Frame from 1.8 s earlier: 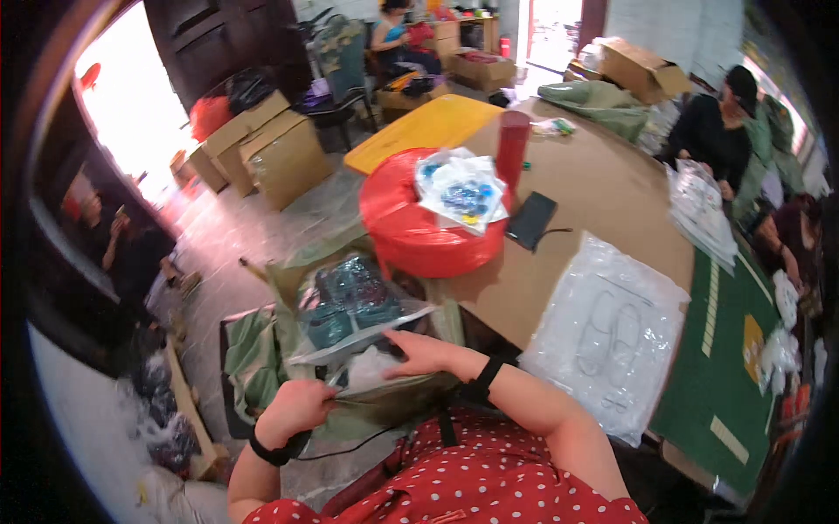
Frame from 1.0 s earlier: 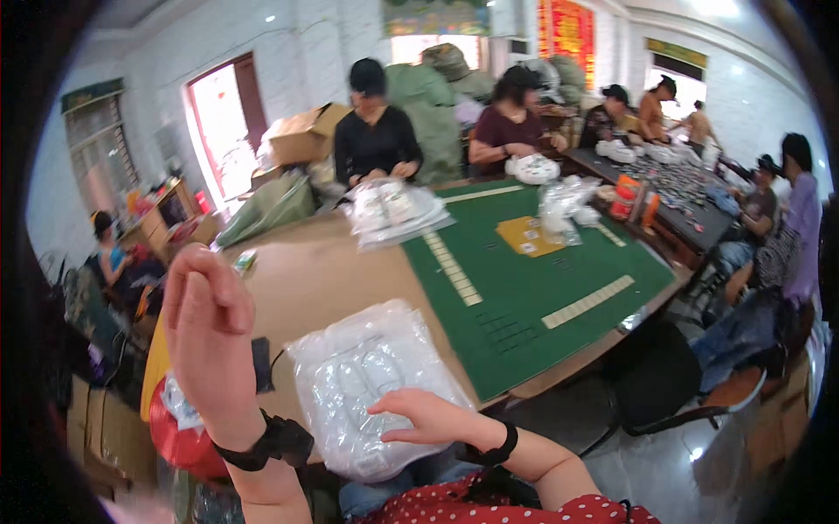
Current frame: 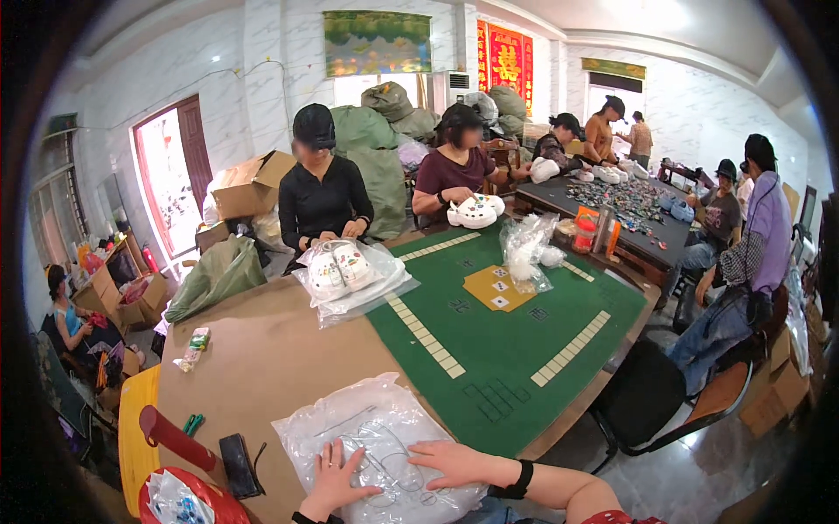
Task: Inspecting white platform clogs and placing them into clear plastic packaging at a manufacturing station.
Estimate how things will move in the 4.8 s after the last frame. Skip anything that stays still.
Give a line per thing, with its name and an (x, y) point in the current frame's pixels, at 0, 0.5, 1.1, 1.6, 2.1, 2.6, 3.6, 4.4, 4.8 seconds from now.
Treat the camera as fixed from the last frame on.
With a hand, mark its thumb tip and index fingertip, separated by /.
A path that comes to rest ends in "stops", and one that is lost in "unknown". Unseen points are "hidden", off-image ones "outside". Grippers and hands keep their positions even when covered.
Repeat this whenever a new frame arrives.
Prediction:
white clog with red and yellow charms: (486, 207) (486, 207) (486, 207) (486, 207) (486, 207) (446, 285) (446, 321) (462, 396) (460, 399)
white clog with blue and green charms: (467, 214) (467, 214) (467, 214) (467, 214) (467, 214) (467, 214) (451, 281) (500, 370) (497, 371)
left hand: (382, 495)/(361, 452) (357, 488)/(338, 449) outside/(353, 501) outside/(353, 511) outside/(355, 515) outside/(354, 510) outside/(354, 502) outside/(349, 488) outside/(350, 488)
right hand: (429, 486)/(408, 458) (426, 377)/(423, 346) (436, 291)/(445, 286) (426, 283)/(434, 268) (424, 279)/(433, 264) (440, 250)/(446, 240) (455, 284)/(458, 285) (512, 362)/(519, 348) (484, 403)/(493, 380)

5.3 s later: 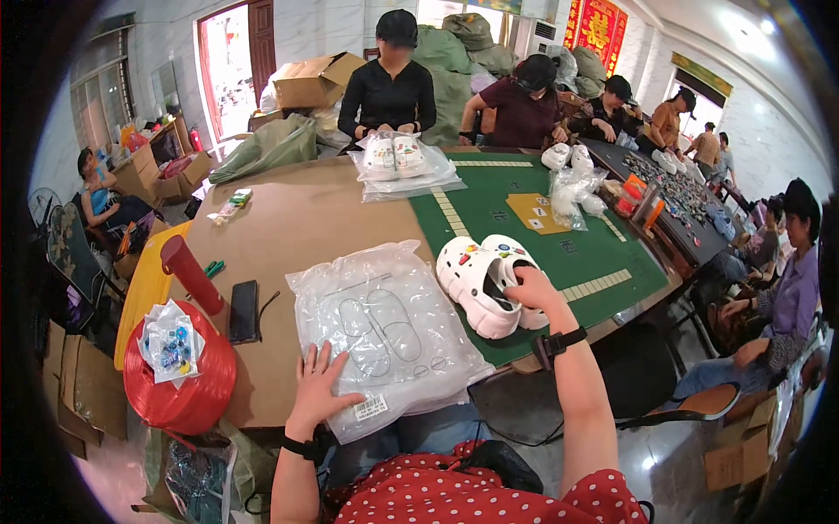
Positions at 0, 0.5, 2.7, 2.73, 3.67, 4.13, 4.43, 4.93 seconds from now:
white clog with red and yellow charms: (476, 287) (465, 296) (531, 318) (532, 318) (533, 324) (416, 319) (393, 329) (382, 336)
white clog with blue and green charms: (515, 276) (515, 286) (468, 337) (468, 337) (465, 346) (481, 300) (454, 308) (445, 313)
right hand: (502, 294)/(507, 282) (482, 296)/(501, 290) (515, 347)/(506, 328) (515, 347)/(505, 328) (512, 350)/(499, 330) (447, 343)/(458, 339) (421, 346)/(434, 345) (411, 356)/(422, 353)

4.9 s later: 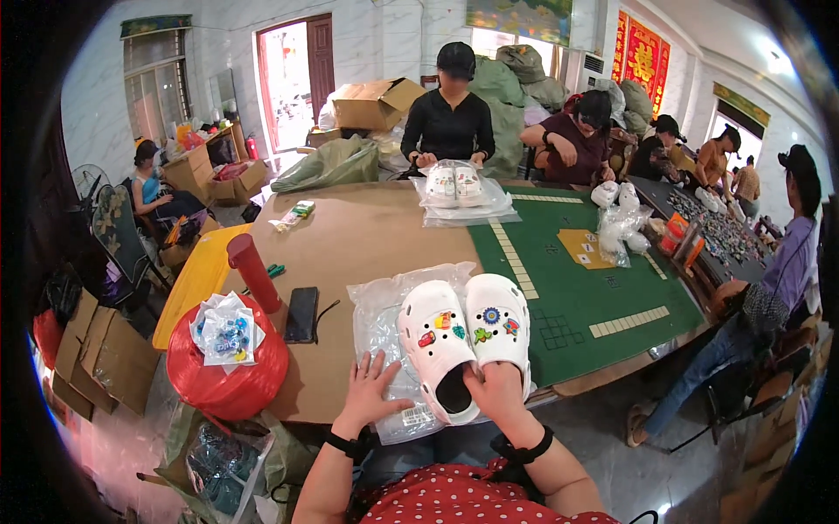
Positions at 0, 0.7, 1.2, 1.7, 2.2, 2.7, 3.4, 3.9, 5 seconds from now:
white clog with red and yellow charms: (438, 350) (436, 352) (439, 353) (416, 373) stops
white clog with blue and green charms: (499, 333) (497, 333) (497, 333) (474, 350) (468, 357) stops
right hand: (465, 369)/(475, 368) (464, 375)/(474, 372) (466, 374)/(476, 369) (448, 400)/(450, 374) (442, 407)/(442, 376) (442, 405)/(442, 379) (443, 406)/(440, 379) (440, 406)/(438, 377) (445, 399)/(443, 375)

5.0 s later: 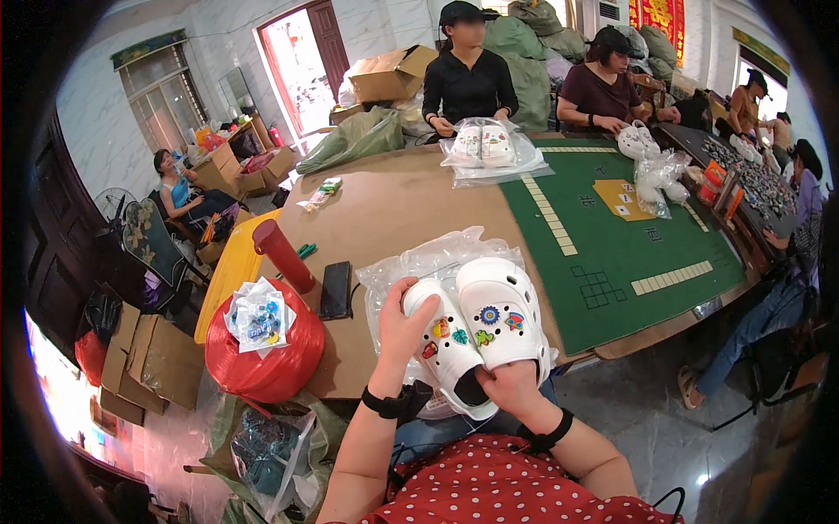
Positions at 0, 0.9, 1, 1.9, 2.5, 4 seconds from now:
white clog with red and yellow charms: (446, 346) (461, 320) (466, 316) (464, 318) (465, 317) (480, 318)
white clog with blue and green charms: (502, 318) (520, 297) (525, 294) (526, 292) (523, 291) (534, 287)
left hand: (433, 299)/(415, 280) (421, 342)/(414, 320) (444, 361)/(425, 327) (467, 377)/(453, 336) (466, 376)/(447, 334) (465, 377)/(450, 340)
right hand: (481, 367)/(477, 343) (488, 338)/(495, 330) (490, 332)/(499, 321) (515, 327)/(514, 312) (494, 338)/(507, 313) (516, 324)/(518, 319)

